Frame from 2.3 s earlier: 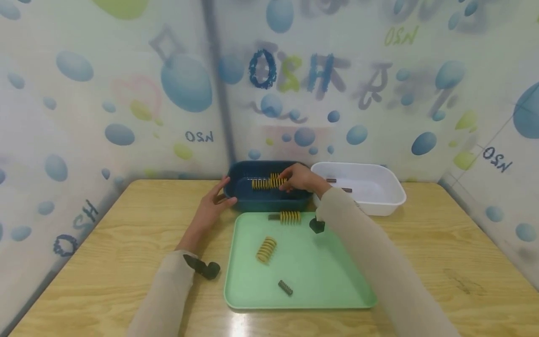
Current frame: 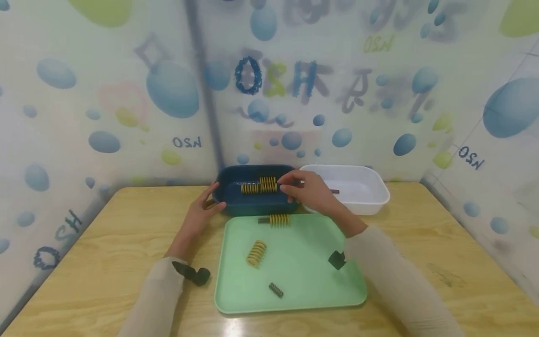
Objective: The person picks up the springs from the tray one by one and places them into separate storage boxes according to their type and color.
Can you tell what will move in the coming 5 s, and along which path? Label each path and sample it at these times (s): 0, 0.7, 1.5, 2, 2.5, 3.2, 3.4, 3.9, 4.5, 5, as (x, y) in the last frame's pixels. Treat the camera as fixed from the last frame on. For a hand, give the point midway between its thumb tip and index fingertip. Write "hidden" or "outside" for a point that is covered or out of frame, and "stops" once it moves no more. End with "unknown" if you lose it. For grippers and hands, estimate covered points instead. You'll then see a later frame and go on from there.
yellow coil spring: (279, 220) (278, 220) (280, 223) (280, 227) (280, 227) (277, 219) (274, 214) (265, 200) (260, 191) (255, 188)
right hand: (275, 187) (277, 219) (279, 224) (277, 228) (277, 229) (274, 221) (271, 216) (261, 202) (256, 192) (253, 189)

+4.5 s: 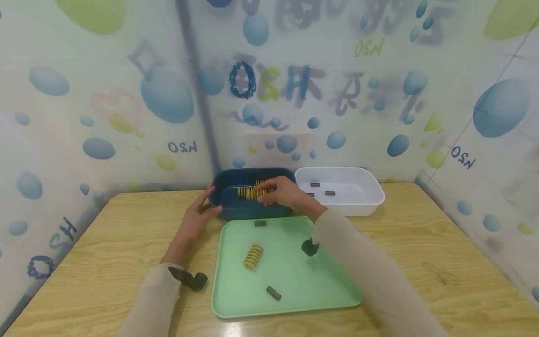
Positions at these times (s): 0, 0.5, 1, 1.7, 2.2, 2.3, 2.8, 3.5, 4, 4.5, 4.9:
yellow coil spring: (256, 194) (251, 191) (248, 194) (245, 199) (244, 198) (245, 197) (246, 191) stops
right hand: (251, 194) (249, 192) (246, 195) (241, 199) (241, 196) (242, 195) (241, 187) (263, 214) (268, 260) (266, 293) (266, 296)

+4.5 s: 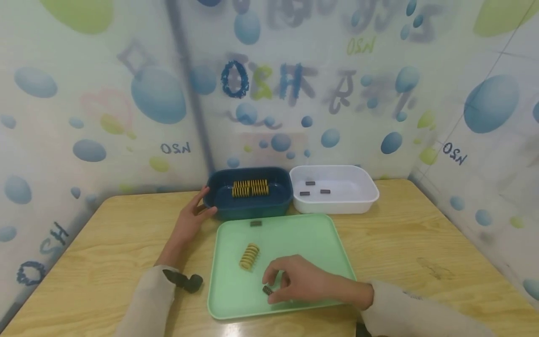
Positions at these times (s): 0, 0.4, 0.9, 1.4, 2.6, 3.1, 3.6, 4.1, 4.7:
small dark gray spring: (269, 292) (268, 293) (267, 300) (265, 300) (270, 293) (283, 267) (300, 240) (317, 217) (324, 198)
right hand: (262, 293) (262, 296) (263, 298) (262, 301) (266, 295) (280, 269) (298, 243) (315, 219) (322, 201)

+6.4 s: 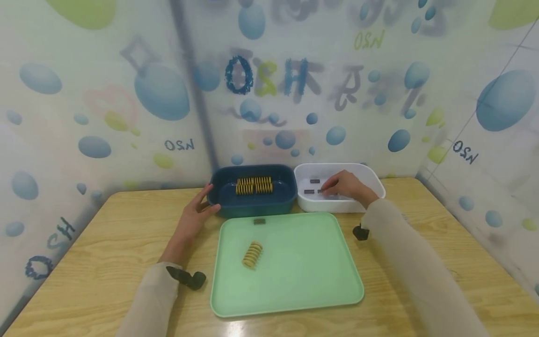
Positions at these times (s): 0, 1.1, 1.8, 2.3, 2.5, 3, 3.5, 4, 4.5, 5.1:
right hand: (319, 191) (319, 195) (316, 184) (298, 189) (289, 198) (264, 229) (248, 254) (249, 254) (251, 258) (250, 254)

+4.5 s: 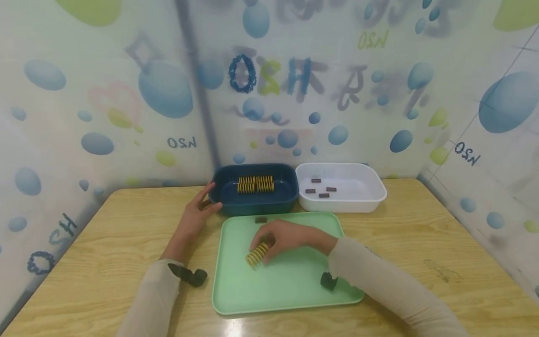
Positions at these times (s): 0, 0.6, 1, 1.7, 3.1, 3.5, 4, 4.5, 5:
yellow coil spring: (258, 254) (256, 249) (257, 230) (252, 207) (254, 193) stops
right hand: (253, 257) (252, 252) (251, 234) (245, 211) (249, 195) (249, 198) (250, 198) (252, 193) (252, 193)

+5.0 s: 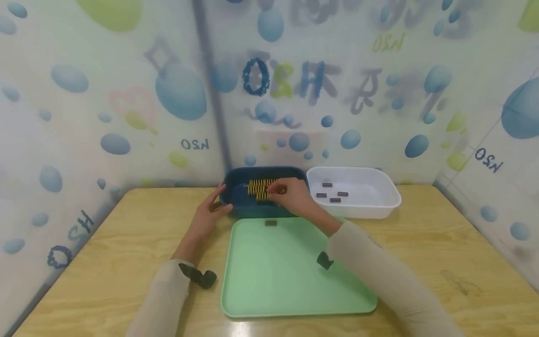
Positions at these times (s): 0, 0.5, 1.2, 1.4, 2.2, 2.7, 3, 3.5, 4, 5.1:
small dark gray spring: (270, 223) (271, 223) (271, 228) (271, 230) (272, 235) (270, 237) (270, 238) (270, 237) (282, 220) (343, 188)
right hand: (263, 195) (265, 226) (266, 234) (267, 233) (263, 240) (264, 239) (266, 241) (266, 241) (278, 223) (339, 191)

